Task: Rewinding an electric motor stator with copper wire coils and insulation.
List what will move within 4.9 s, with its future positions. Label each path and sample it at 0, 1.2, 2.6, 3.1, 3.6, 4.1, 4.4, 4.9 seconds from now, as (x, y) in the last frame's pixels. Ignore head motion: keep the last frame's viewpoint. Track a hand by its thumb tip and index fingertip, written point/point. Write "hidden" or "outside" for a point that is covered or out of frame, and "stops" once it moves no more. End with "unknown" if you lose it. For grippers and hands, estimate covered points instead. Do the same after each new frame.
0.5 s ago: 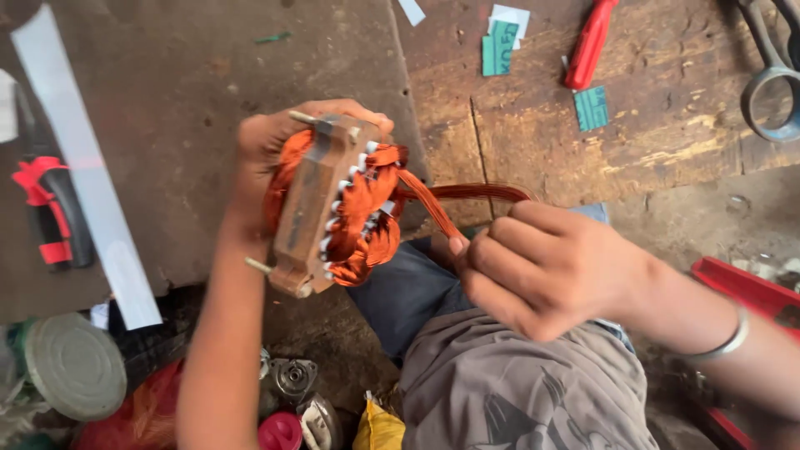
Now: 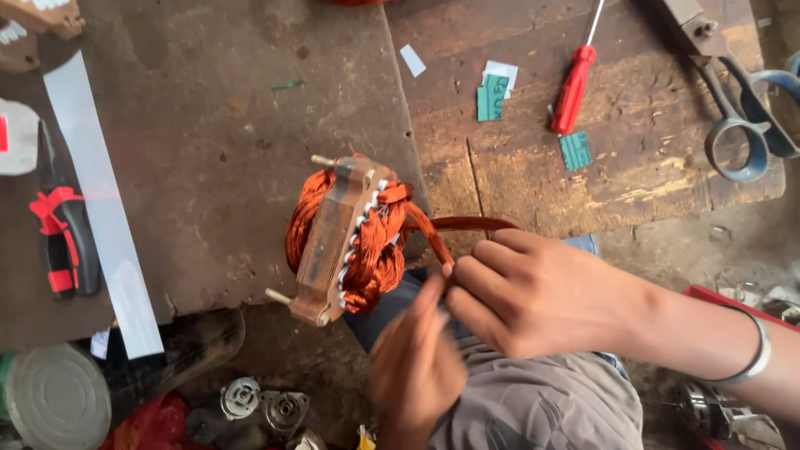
copper wire coil: (448, 235) (440, 259) (413, 237) (410, 242) hidden hidden hidden hidden
left hand: (427, 323)/(422, 306) (322, 349)/(287, 332) (341, 224)/(356, 212) (334, 236)/(353, 199) (344, 241)/(334, 213) (355, 238)/(341, 199) (331, 219)/(312, 208) (349, 240)/(346, 211)
right hand: (480, 310)/(475, 289) (486, 229)/(450, 211) (442, 229)/(420, 211) (442, 256)/(414, 228) (422, 252)/(408, 234) (407, 252)/(411, 241) (404, 260)/(411, 261) (406, 255)/(412, 249)

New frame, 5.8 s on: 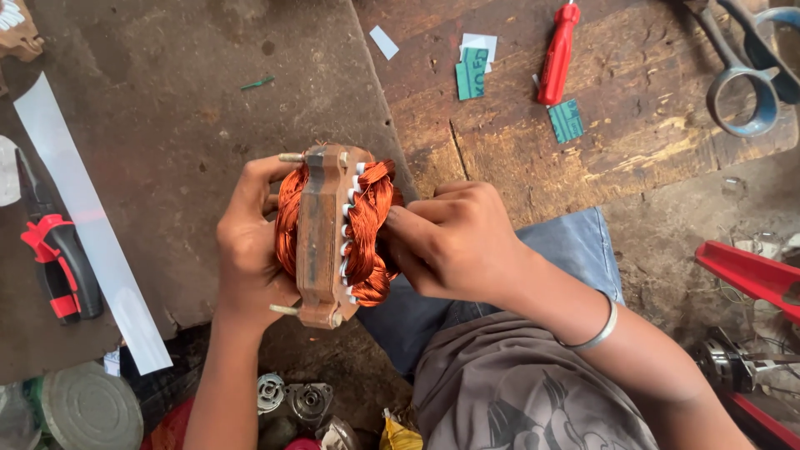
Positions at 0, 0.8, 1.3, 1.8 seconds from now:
right hand: (399, 239)/(400, 232) (399, 242)/(416, 241) (396, 247)/(410, 242) (412, 250)/(419, 223)

